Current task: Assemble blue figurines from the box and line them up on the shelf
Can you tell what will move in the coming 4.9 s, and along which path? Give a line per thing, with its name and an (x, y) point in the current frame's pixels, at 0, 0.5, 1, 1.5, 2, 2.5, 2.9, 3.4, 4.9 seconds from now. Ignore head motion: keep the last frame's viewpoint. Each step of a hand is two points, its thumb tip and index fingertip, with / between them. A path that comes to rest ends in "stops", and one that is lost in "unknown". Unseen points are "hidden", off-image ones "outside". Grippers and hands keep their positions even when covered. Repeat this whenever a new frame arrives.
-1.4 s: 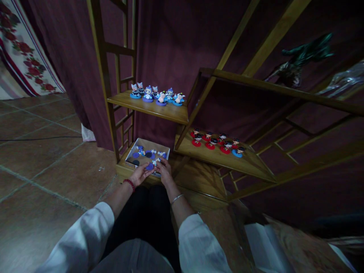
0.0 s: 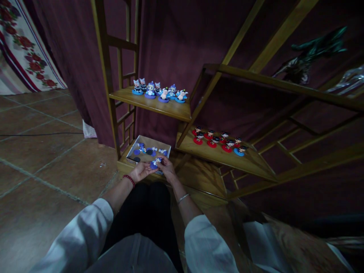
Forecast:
left hand: (151, 166)/(154, 162) (151, 165)/(154, 162) (151, 166)/(151, 164) (152, 166)/(151, 164) (153, 167)/(152, 166) (153, 166)/(156, 163) (152, 165)/(155, 162) (154, 166)/(156, 162) (156, 172)/(157, 170)

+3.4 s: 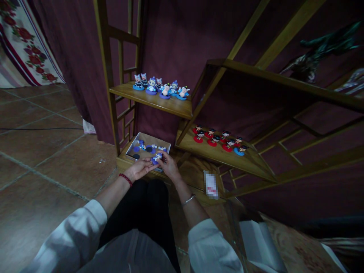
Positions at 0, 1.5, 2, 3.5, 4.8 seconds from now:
left hand: (153, 163)/(156, 159) (156, 169)/(156, 167) (154, 169)/(156, 166) (154, 159)/(155, 159) (154, 154)/(154, 154)
right hand: (158, 160)/(157, 153) (159, 166)/(156, 161) (159, 165)/(156, 159) (156, 161)/(156, 155) (160, 155)/(156, 154)

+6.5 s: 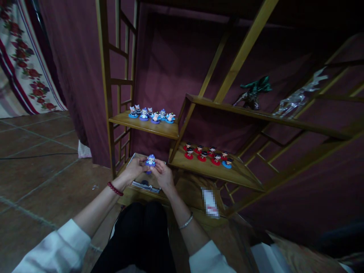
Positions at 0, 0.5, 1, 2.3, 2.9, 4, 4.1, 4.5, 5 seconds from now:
white figurine with purple hat and base: (151, 161) (153, 152) (157, 142) (163, 128) (164, 125) (164, 125) (164, 125) (166, 125) (169, 122)
left hand: (155, 169)/(153, 162) (154, 159)/(153, 153) (158, 150)/(156, 144) (162, 135)/(160, 131) (162, 132)/(161, 128) (162, 130)/(160, 127) (162, 130)/(160, 127) (163, 129)/(162, 125) (166, 126)/(165, 123)
right hand: (151, 168)/(152, 161) (153, 159)/(155, 152) (157, 151)/(159, 144) (163, 136)/(165, 131) (164, 132)/(166, 125) (164, 135)/(168, 126) (164, 136)/(168, 127) (165, 135)/(167, 128) (168, 130)/(167, 129)

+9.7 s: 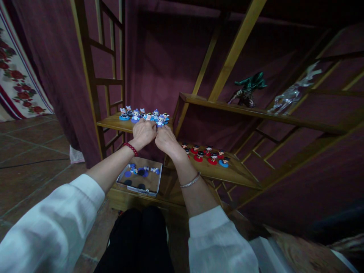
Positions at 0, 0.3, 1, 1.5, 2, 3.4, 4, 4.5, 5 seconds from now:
left hand: (155, 126)/(156, 127) (154, 127)/(155, 127) (154, 128)/(156, 128) (154, 128)/(156, 127) (139, 124)/(142, 124) (128, 116)/(121, 113) (127, 116)/(121, 113) (130, 109)/(121, 109) (133, 111)/(128, 107)
right hand: (158, 133)/(155, 134) (158, 132)/(155, 134) (158, 131)/(155, 133) (157, 132)/(154, 131) (147, 129)/(140, 126) (132, 131)/(128, 128) stops

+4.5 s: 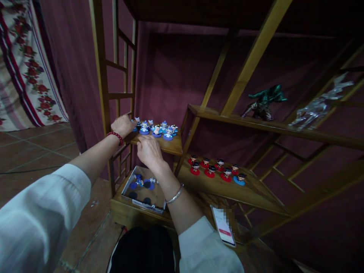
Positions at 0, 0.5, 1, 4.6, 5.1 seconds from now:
left hand: (139, 121)/(129, 120) (142, 123)/(136, 119) (142, 124)/(138, 119) (138, 123)/(136, 118) (136, 122)/(134, 118)

